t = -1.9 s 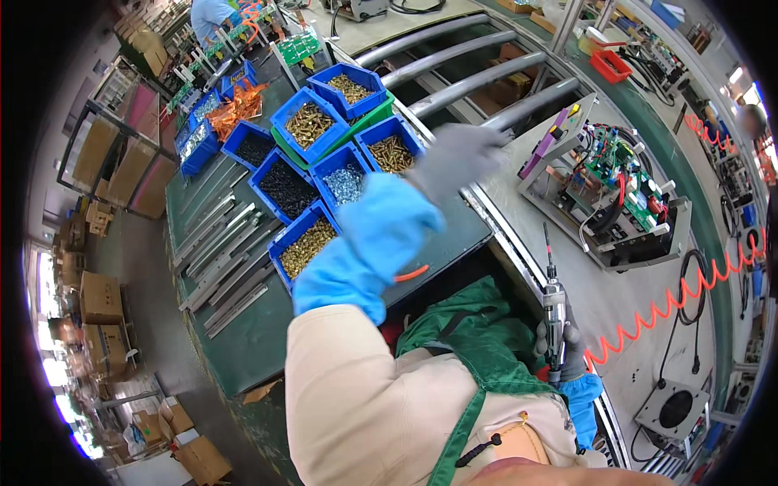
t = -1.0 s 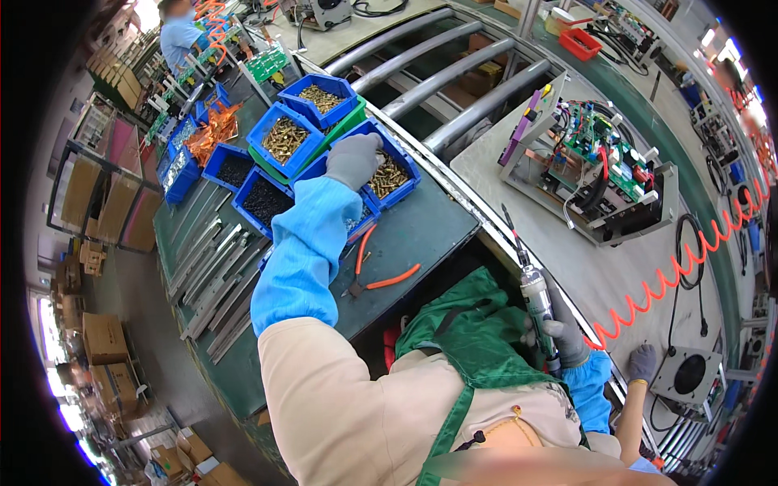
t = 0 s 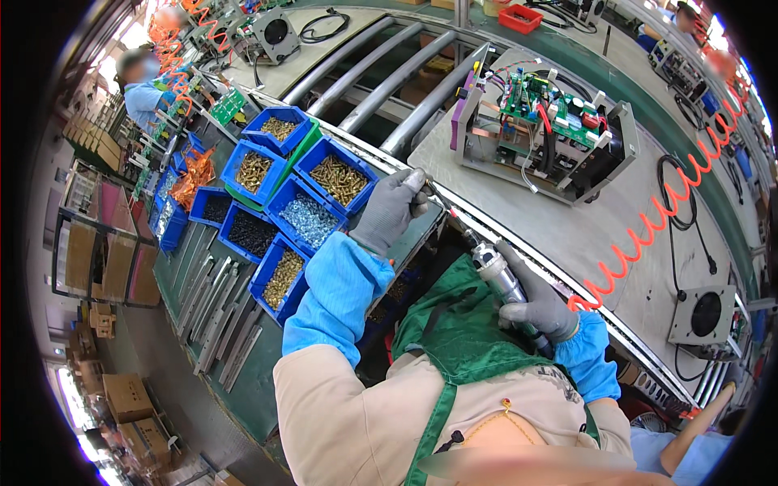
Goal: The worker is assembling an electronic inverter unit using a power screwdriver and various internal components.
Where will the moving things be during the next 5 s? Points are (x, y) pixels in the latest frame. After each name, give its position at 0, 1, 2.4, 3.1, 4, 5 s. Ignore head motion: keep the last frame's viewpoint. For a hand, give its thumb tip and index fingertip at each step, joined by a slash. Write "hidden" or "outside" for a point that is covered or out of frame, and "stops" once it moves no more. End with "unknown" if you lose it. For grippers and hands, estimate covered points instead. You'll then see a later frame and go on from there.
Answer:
pneumatic screwdriver: (500, 275) (488, 266) (496, 273) (538, 281) (600, 294) (631, 287)
long metal support bar: hidden (233, 314) (228, 277) (255, 157) (444, 172) (506, 137)
long metal support bar: hidden (242, 322) (245, 282) (261, 251) stops
brass screw: (428, 186) (414, 173) (429, 184) (498, 176) (608, 179) (668, 160)
left hand: (417, 172)/(429, 177) (227, 330)/(218, 320) (225, 248)/(218, 232) (248, 177)/(259, 164) (408, 169)/(409, 165) (517, 137)/(536, 130)
right hand: (506, 314)/(500, 247) (498, 294)/(493, 237) (507, 304)/(505, 247) (547, 319)/(552, 256) (606, 320)/(611, 278) (627, 333)/(644, 270)

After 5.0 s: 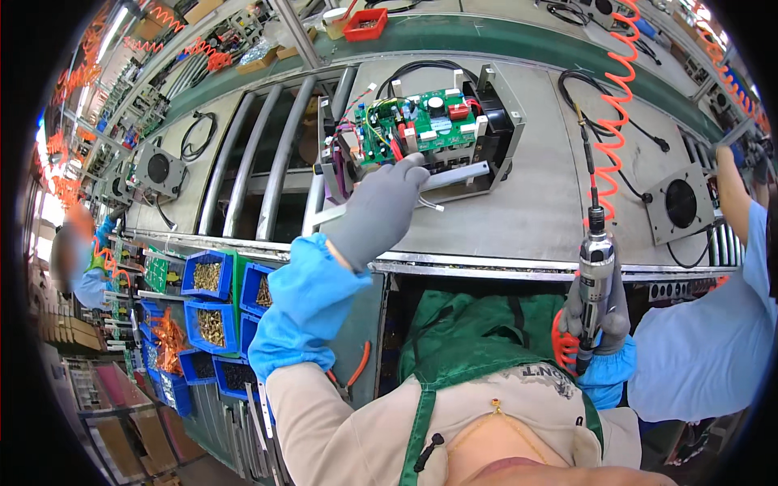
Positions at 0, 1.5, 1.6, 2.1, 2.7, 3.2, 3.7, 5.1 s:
pneumatic screwdriver: (596, 267) (549, 264) (544, 261) (535, 254) (537, 255) (536, 255) (529, 245) (565, 241)
long metal support bar: (404, 190) (419, 130) stops
brass screw: (579, 114) (498, 131) (493, 132) (488, 134) (487, 136) (486, 136) (485, 134) hidden
left hand: (414, 184)/(428, 165) (447, 130)/(452, 111) (445, 130)/(452, 111) (440, 129)/(446, 115) (443, 129)/(449, 116) (445, 131)/(450, 118) (344, 157)/(321, 119) (280, 334)/(275, 333)
right hand: (608, 320)/(603, 236) (562, 306)/(556, 236) (557, 304)/(550, 235) (548, 290)/(544, 225) (539, 296)/(544, 227) (541, 290)/(542, 228) (540, 274)/(538, 217) (584, 258)/(571, 212)

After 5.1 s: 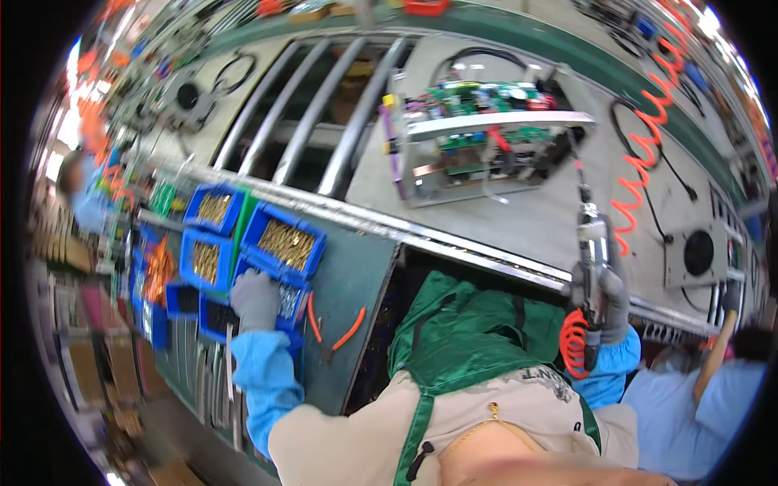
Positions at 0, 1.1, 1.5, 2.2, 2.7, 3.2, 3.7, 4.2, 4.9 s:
pneumatic screwdriver: (592, 250) (587, 249) (590, 246) (594, 247) (593, 244) (544, 280) (519, 287) (513, 298) (493, 300)
left hand: (270, 283)/(265, 281) (551, 117)/(562, 107) (550, 124)/(564, 111) (548, 124)/(568, 108) (517, 114)/(534, 75) (410, 248)/(403, 212) (300, 237)/(296, 234) (284, 226)/(283, 221) (394, 211)/(401, 191)
right hand: (610, 271)/(602, 224) (600, 279)/(590, 226) (607, 281)/(595, 226) (610, 275)/(597, 224) (610, 274)/(597, 223) (576, 311)/(551, 246) (541, 319)/(525, 251) (541, 333)/(517, 258) (503, 345)/(489, 270)

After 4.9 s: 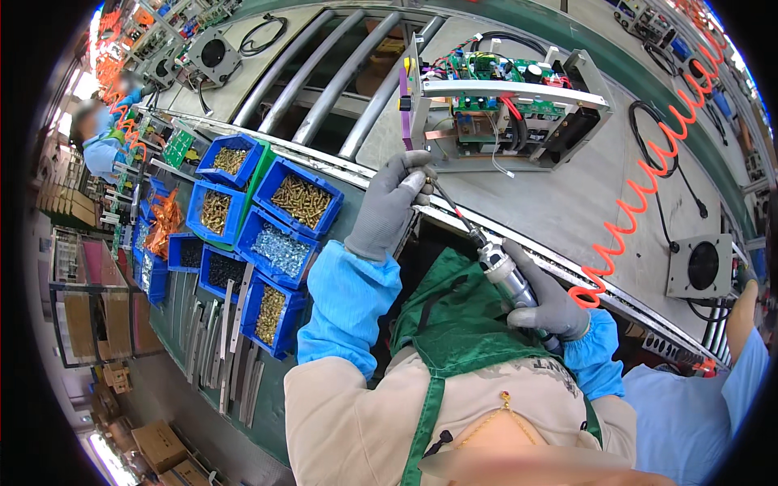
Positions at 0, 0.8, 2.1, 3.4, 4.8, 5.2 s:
pneumatic screwdriver: (506, 276) (528, 270) (559, 235) (558, 221) (541, 229) (538, 230)
brass screw: (429, 174) (459, 150) (518, 96) hidden hidden hidden
left hand: (418, 174)/(426, 156) (278, 242)/(277, 242) (504, 71)/(518, 64) (497, 80)/(514, 75) (491, 95)/(510, 74) (482, 97)/(514, 71)
right hand: (512, 322)/(505, 246) (540, 318)/(530, 238) (562, 277)/(560, 201) (578, 245)/(553, 192) (541, 236)/(544, 185) (535, 237)/(542, 188)

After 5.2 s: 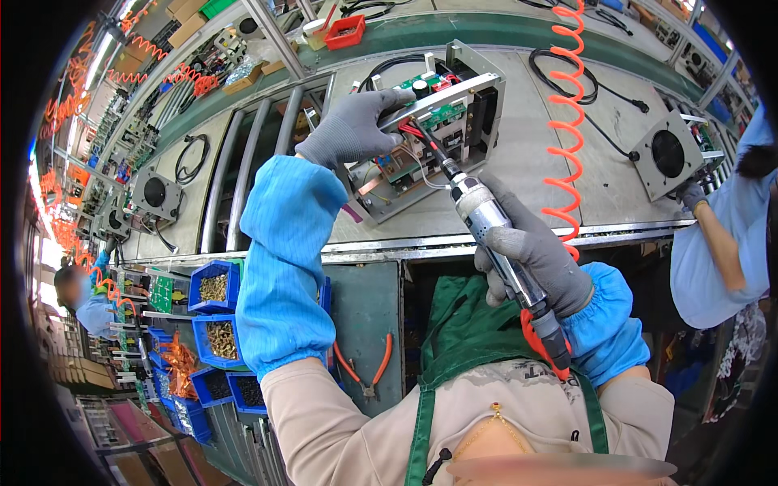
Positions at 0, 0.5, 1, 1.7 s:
pneumatic screwdriver: (491, 226) (514, 236) (521, 202) (509, 181)
open inverter chassis with circuit boards: (416, 131) (416, 131) (403, 135) (388, 127)
long metal support bar: (418, 107) (413, 109) (406, 128) (406, 117)
left hand: (393, 136)/(409, 97) (377, 113)/(375, 85) (292, 112)/(298, 108) (291, 134)/(317, 132)
right hand: (490, 235)/(480, 186) (522, 246)/(504, 209) (526, 207)/(510, 193) (461, 91)/(467, 81)

